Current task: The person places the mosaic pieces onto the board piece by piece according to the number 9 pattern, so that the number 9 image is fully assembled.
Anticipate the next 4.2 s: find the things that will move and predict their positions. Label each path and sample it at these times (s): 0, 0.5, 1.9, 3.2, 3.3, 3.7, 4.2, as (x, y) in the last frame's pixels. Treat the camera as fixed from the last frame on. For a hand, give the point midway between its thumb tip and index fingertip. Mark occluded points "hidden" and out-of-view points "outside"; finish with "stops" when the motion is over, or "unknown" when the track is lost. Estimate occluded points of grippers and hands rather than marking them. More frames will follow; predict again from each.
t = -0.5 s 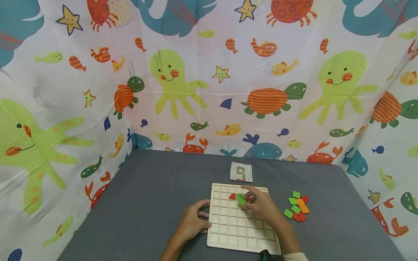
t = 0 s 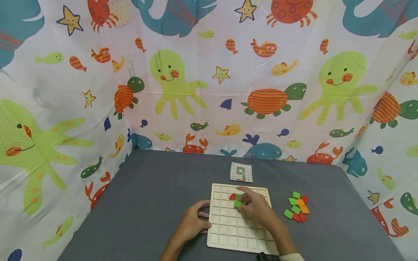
right hand: (238, 196) (236, 197) (235, 197) (272, 188) (275, 188) (285, 188) (293, 190)

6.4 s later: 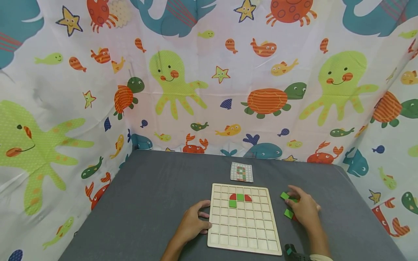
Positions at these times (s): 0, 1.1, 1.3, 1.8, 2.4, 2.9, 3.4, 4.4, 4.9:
green square tile: (285, 196) (262, 199) (259, 200) (253, 204) (251, 205) stops
right hand: (287, 192) (265, 194) (261, 195) (255, 197) (253, 199) (252, 199) (250, 199) (269, 192) (284, 191)

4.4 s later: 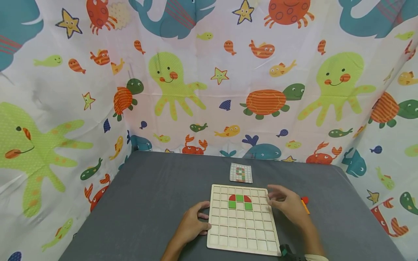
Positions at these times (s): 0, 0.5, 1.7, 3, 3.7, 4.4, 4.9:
red quarter-circle tile: (305, 199) hidden (306, 202) (308, 207) (303, 203) (280, 197) (263, 197)
right hand: (269, 193) (283, 192) (308, 197) (310, 202) (304, 198) (281, 193) (264, 193)

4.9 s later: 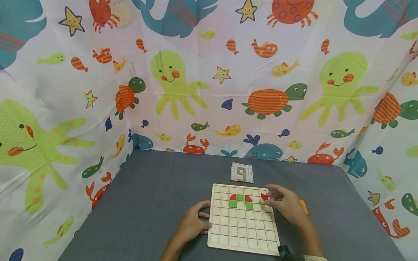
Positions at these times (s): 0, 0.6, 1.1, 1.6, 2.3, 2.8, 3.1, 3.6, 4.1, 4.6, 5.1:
red quarter-circle tile: (265, 196) (251, 201) (246, 203) (239, 208) (235, 211) stops
right hand: (265, 193) (252, 196) (246, 199) (240, 203) (234, 206) (233, 206) (234, 205) (244, 199) (258, 194) (276, 192) (287, 195)

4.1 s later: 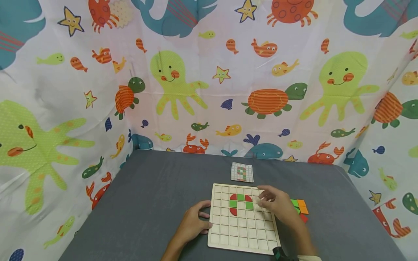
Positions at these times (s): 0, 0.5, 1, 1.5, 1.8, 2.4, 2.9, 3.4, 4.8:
green square tile: (295, 202) (295, 202) (295, 202) (295, 202) (294, 203) (293, 202) (290, 200) (275, 199) (250, 206)
right hand: (258, 194) (276, 192) (287, 194) (295, 197) (296, 198) (295, 198) (291, 196) (277, 194) (250, 199)

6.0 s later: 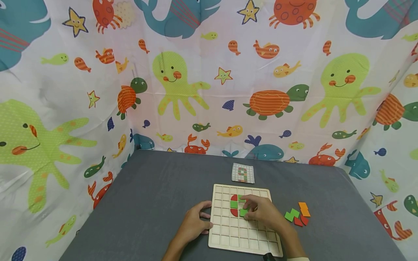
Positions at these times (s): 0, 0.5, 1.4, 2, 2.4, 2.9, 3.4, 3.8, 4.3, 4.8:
right hand: (242, 206) (242, 206) (258, 196) (274, 192) (284, 191) (293, 194) (299, 197) (301, 198) stops

